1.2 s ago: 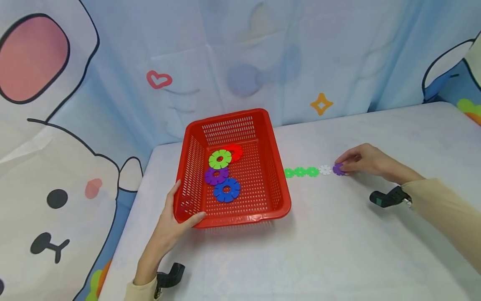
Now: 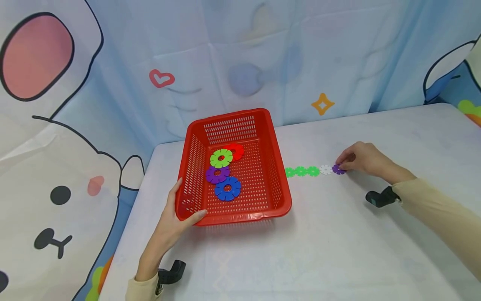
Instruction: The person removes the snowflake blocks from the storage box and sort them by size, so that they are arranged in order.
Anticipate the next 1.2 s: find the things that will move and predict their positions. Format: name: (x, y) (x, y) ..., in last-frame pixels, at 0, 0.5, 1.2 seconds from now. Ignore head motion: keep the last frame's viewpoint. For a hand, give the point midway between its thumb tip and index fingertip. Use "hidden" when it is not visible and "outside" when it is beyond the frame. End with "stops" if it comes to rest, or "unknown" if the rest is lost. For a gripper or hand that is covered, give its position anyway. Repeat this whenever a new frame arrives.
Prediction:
right hand: (351, 166) (321, 147) unknown

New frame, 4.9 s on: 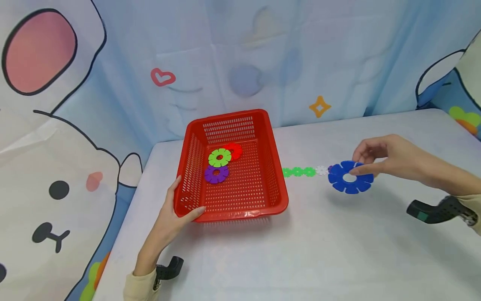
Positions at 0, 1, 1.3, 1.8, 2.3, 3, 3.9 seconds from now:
large blue snowflake block: (350, 177) (358, 167) stops
right hand: (360, 167) (371, 157) (375, 157) (371, 158) stops

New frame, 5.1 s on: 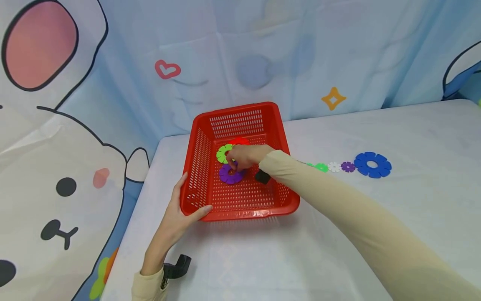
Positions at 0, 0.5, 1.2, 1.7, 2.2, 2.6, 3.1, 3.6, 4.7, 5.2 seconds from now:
large purple snowflake block: (232, 173) (229, 173) (245, 178) (245, 177) (264, 164) (363, 156) (431, 165) (415, 161) (409, 165) (411, 165)
right hand: (251, 169) (249, 168) (256, 170) (255, 172) (282, 158) (379, 146) (455, 154) (440, 152) (431, 156) (385, 138)

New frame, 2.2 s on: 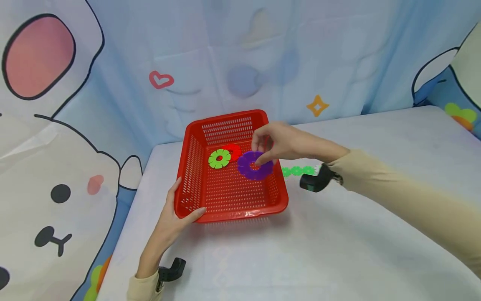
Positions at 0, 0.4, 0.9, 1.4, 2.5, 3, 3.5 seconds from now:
large purple snowflake block: (255, 166) (343, 156) (405, 164) (391, 162) (387, 165) (387, 165) hidden
right hand: (271, 160) (358, 148) (425, 154) (413, 152) (405, 156) (363, 141) (256, 148)

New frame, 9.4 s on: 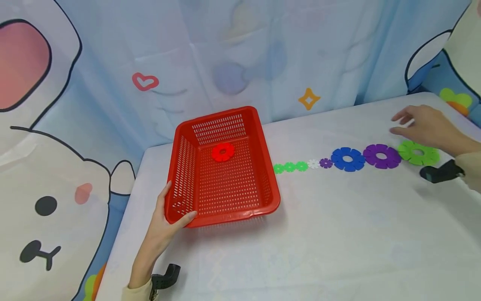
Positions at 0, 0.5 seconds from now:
right hand: (403, 127) (270, 142)

